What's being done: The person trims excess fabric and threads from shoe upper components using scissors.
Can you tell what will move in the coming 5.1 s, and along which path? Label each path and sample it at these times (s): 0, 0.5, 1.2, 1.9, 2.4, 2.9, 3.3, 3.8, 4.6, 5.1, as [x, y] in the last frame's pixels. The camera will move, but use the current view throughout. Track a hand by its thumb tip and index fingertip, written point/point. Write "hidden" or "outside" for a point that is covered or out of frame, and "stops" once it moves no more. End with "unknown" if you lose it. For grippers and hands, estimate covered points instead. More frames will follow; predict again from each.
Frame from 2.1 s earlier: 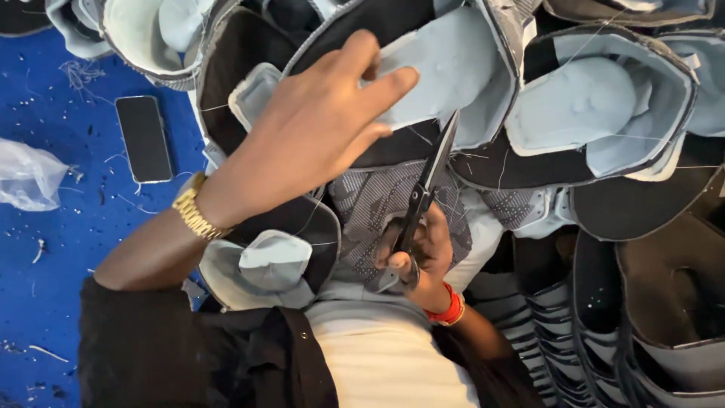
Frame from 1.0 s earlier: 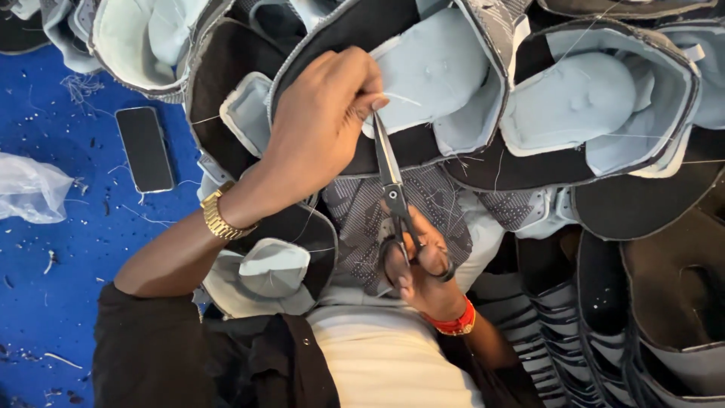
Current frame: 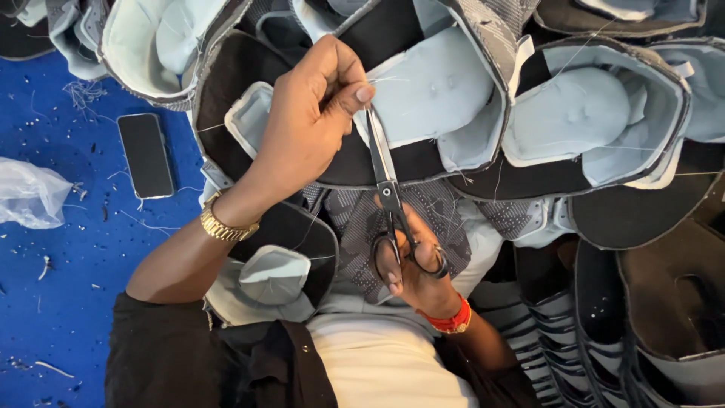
black-handled scissors: [387, 193] [392, 201] [424, 219] [429, 171] [431, 165] [432, 151] stops
grey knit shoe upper with pale blue tongue: [397, 88] [396, 83] [390, 80] [390, 86] [388, 87] [386, 87] [388, 85] [380, 84] stops
left hand: [370, 83]/[349, 89] [411, 94]/[435, 47] [422, 90]/[429, 80] [417, 65]/[425, 52] [412, 65]/[421, 55] [403, 73]/[412, 62] [404, 72]/[410, 62] [394, 80]/[406, 66] [387, 61]/[400, 44] [387, 63]/[403, 44]
right hand: [433, 246]/[380, 197] [411, 265]/[387, 207] [435, 285]/[419, 223] [483, 228]/[415, 178] [460, 229]/[417, 170] [483, 207]/[423, 158] [481, 200]/[424, 155] [483, 189]/[419, 152] [485, 198]/[421, 156] [465, 207]/[421, 155]

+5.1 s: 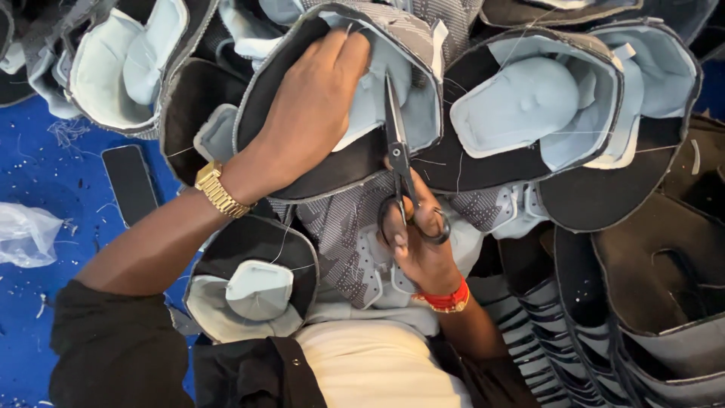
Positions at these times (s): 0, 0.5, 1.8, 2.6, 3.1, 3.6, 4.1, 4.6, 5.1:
black-handled scissors: [398, 153] [402, 166] [399, 161] [394, 162] [388, 155] [395, 181] [393, 179] [408, 235] [398, 219]
grey knit shoe upper with pale blue tongue: [340, 100] [341, 97] [345, 90] [342, 93] [343, 94] [339, 97] [337, 106] [349, 107] [330, 89]
left hand: [344, 79]/[354, 61] [351, 86]/[366, 70] [355, 74]/[367, 46] [348, 82]/[364, 58] [353, 75]/[360, 56] [340, 75]/[342, 67] [375, 116]/[356, 82] [363, 131]/[387, 55] [303, 136]/[339, 132]
right hand: [431, 207]/[389, 162] [449, 212]/[400, 170] [450, 200]/[393, 171] [445, 201]/[389, 172] [435, 198]/[382, 166] [424, 237]/[386, 190] [416, 230]/[388, 186] [366, 258]/[402, 205] [368, 255]/[389, 205]

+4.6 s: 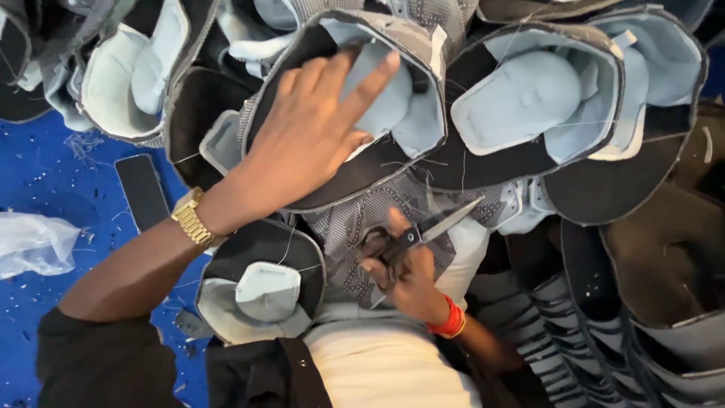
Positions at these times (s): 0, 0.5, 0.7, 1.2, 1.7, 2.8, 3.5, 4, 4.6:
black-handled scissors: [411, 236] [401, 219] [387, 201] [371, 207] [361, 237] [373, 244] [355, 233] [373, 235] [396, 220]
grey knit shoe upper with pale blue tongue: [347, 108] [327, 90] [325, 90] [320, 99] [327, 100] [326, 97] [333, 97] [323, 99] [331, 93]
left hand: [363, 131]/[383, 55] [302, 137]/[336, 133] [259, 159]/[296, 153] [312, 189]/[309, 130] [298, 163]/[296, 157] [303, 173]/[293, 146] [298, 166]/[288, 163] [305, 180]/[334, 146] [321, 174]/[316, 175]
right hand: [369, 259]/[404, 205] [371, 255]/[392, 205] [365, 254]/[371, 199] [354, 255]/[363, 202] [393, 291]/[349, 246] [421, 287]/[359, 257] [397, 279]/[346, 250] [395, 297]/[359, 248] [404, 283]/[382, 230]

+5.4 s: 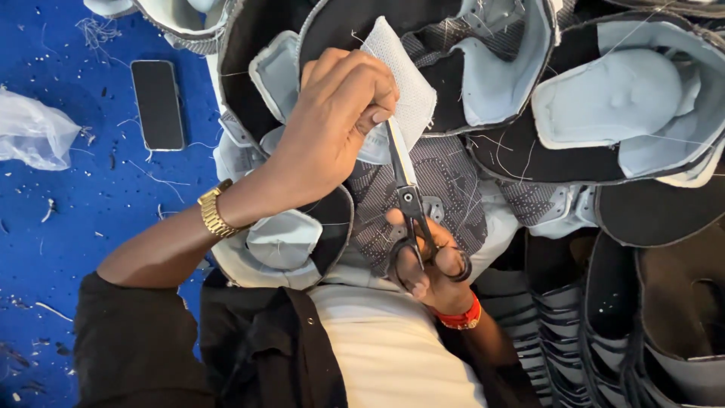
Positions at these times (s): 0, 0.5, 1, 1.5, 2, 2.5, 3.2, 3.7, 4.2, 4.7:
black-handled scissors: [409, 198] [447, 223] [436, 203] [438, 197] [414, 195] [420, 194] [446, 202] [428, 226] [480, 172] [475, 151]
grey knit shoe upper with pale blue tongue: [425, 54] [420, 54] [440, 48] [441, 41] [450, 34] [448, 34] [424, 37] [423, 35] [437, 13] outside
left hand: [381, 111]/[379, 110] [405, 125]/[397, 20] [399, 128]/[410, 77] [392, 131]/[401, 76] [379, 127]/[380, 77] [374, 126]/[377, 77] [389, 151]/[349, 6] [384, 130]/[313, 32] [370, 67]/outside outside
right hand: [456, 255]/[389, 218] [406, 280]/[438, 208] [394, 256]/[448, 200] [399, 240]/[432, 200] [374, 244]/[405, 201] [382, 242]/[425, 197] [407, 228]/[435, 196] [422, 300]/[407, 222] [434, 229]/[444, 164] [432, 201]/[445, 152]

